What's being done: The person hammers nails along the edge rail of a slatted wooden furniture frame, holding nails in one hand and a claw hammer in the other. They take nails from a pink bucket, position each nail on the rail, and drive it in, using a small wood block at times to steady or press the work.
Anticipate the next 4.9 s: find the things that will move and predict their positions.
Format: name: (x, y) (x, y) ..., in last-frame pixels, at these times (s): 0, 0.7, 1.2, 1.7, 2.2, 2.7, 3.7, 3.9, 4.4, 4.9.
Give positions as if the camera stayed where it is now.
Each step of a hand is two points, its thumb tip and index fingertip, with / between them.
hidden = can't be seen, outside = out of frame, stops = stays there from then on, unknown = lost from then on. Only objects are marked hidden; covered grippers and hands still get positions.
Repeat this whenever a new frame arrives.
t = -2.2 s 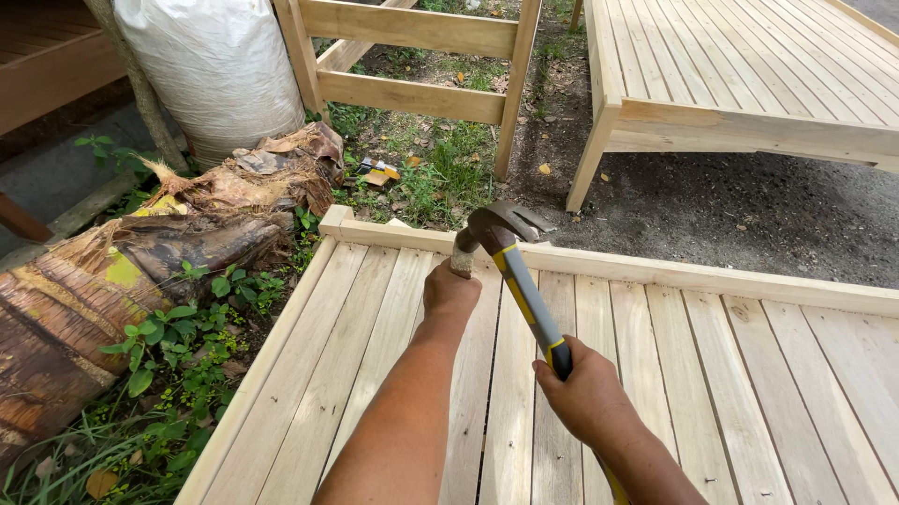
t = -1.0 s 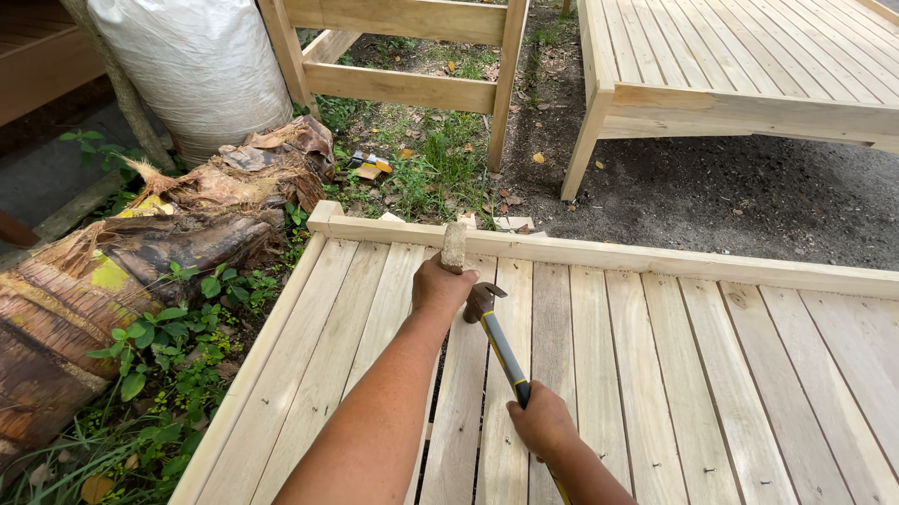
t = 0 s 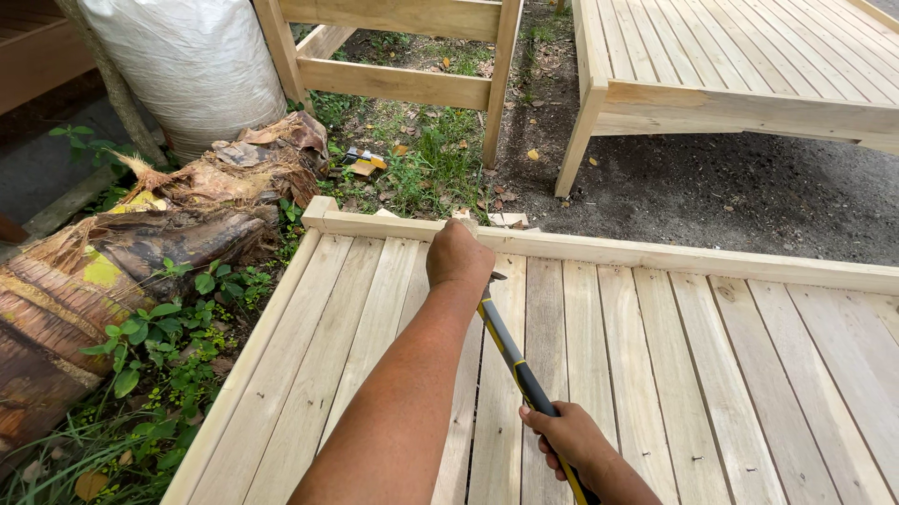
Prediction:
claw hammer with grey, black and yellow handle: (515, 359) (523, 319) (525, 313) (519, 301) (528, 275) (531, 259) (527, 316) (510, 340) (514, 371) (510, 352)
tapered wooden block: (464, 230) (457, 238) (453, 231) (450, 229) (449, 228) (452, 227) (443, 232) (431, 264) (463, 301) (463, 298)
left hand: (474, 245)/(461, 237) (474, 252)/(453, 247) (471, 251)/(449, 241) (461, 247)/(445, 239) (456, 244)/(443, 232) (460, 247)/(446, 235) (450, 249)/(440, 237) (434, 257)/(423, 246) (498, 339)/(502, 307) (482, 303)/(483, 273)
right hand: (519, 411)/(537, 432) (522, 377)/(540, 379) (523, 370)/(541, 375) (520, 355)/(537, 358) (518, 328)/(533, 330) (522, 322)/(537, 330) (516, 373)/(537, 382) (502, 393)/(523, 400) (500, 400)/(518, 402) (509, 404)/(526, 399)

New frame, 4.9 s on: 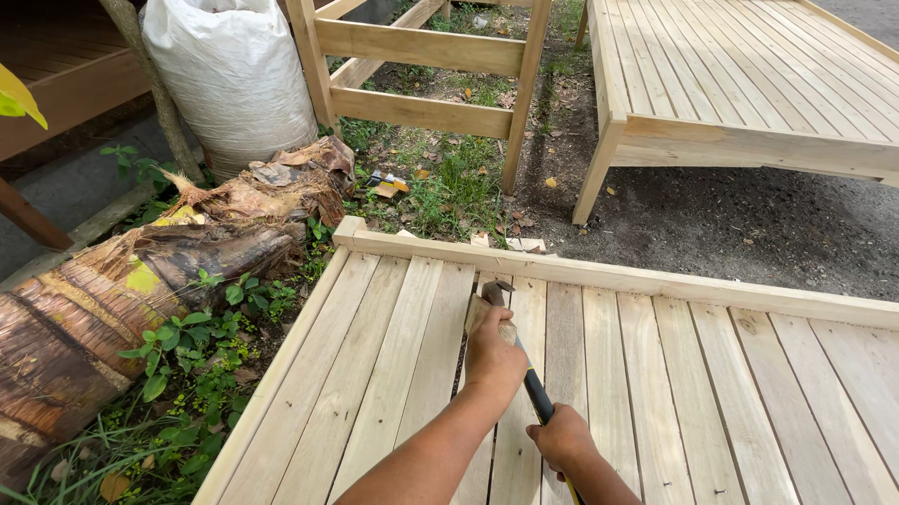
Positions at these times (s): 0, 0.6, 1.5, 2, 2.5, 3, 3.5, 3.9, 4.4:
claw hammer with grey, black and yellow handle: (530, 376) (527, 367) (528, 366) (525, 368) (520, 369) (521, 364) (522, 367) (521, 370) (525, 320)
tapered wooden block: (486, 320) (457, 294) (504, 302) (461, 280) (483, 250) (528, 209) (419, 254) (405, 265) (409, 260)
left hand: (504, 326)/(506, 297) (482, 321)/(480, 290) (497, 311)/(496, 284) (479, 262)/(463, 236) (498, 261)/(484, 223) (523, 232)/(535, 183) (434, 263)/(418, 220) (412, 266)/(397, 224) (420, 264)/(406, 223)
right hand: (528, 427)/(545, 424) (531, 427)/(547, 425) (533, 428)/(549, 429) (531, 427)/(547, 426) (529, 430)/(543, 428) (524, 427)/(541, 430) (529, 428)/(545, 429) (576, 404)/(573, 394) (578, 338)/(572, 334)

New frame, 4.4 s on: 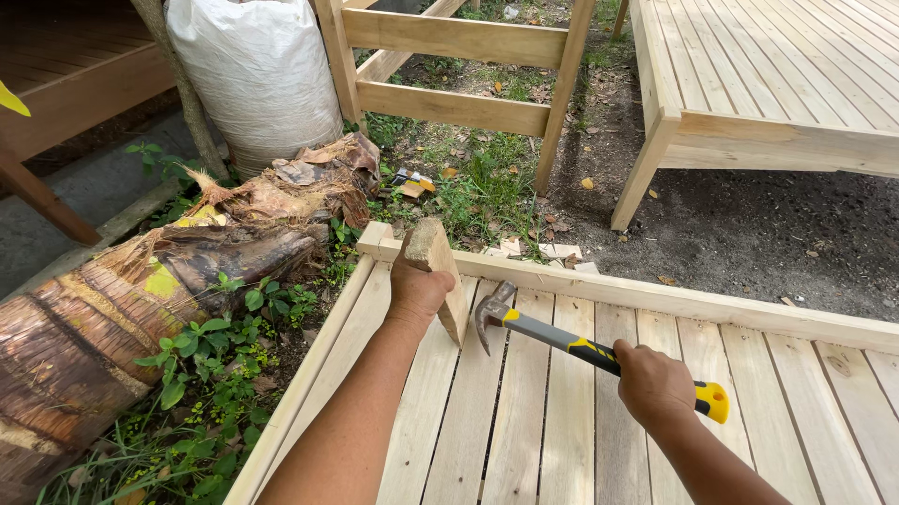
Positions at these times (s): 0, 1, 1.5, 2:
claw hammer with grey, black and yellow handle: (567, 342) (571, 363) (556, 325) (568, 312)
tapered wooden block: (440, 274) (449, 268) (449, 268) (482, 260)
left hand: (452, 278)/(437, 232) (464, 272)/(450, 229) (462, 274)/(445, 232) (491, 283)/(482, 235)
right hand: (630, 367)/(623, 362) (600, 422)/(615, 420) (568, 374)/(586, 380) (576, 368)/(590, 368)

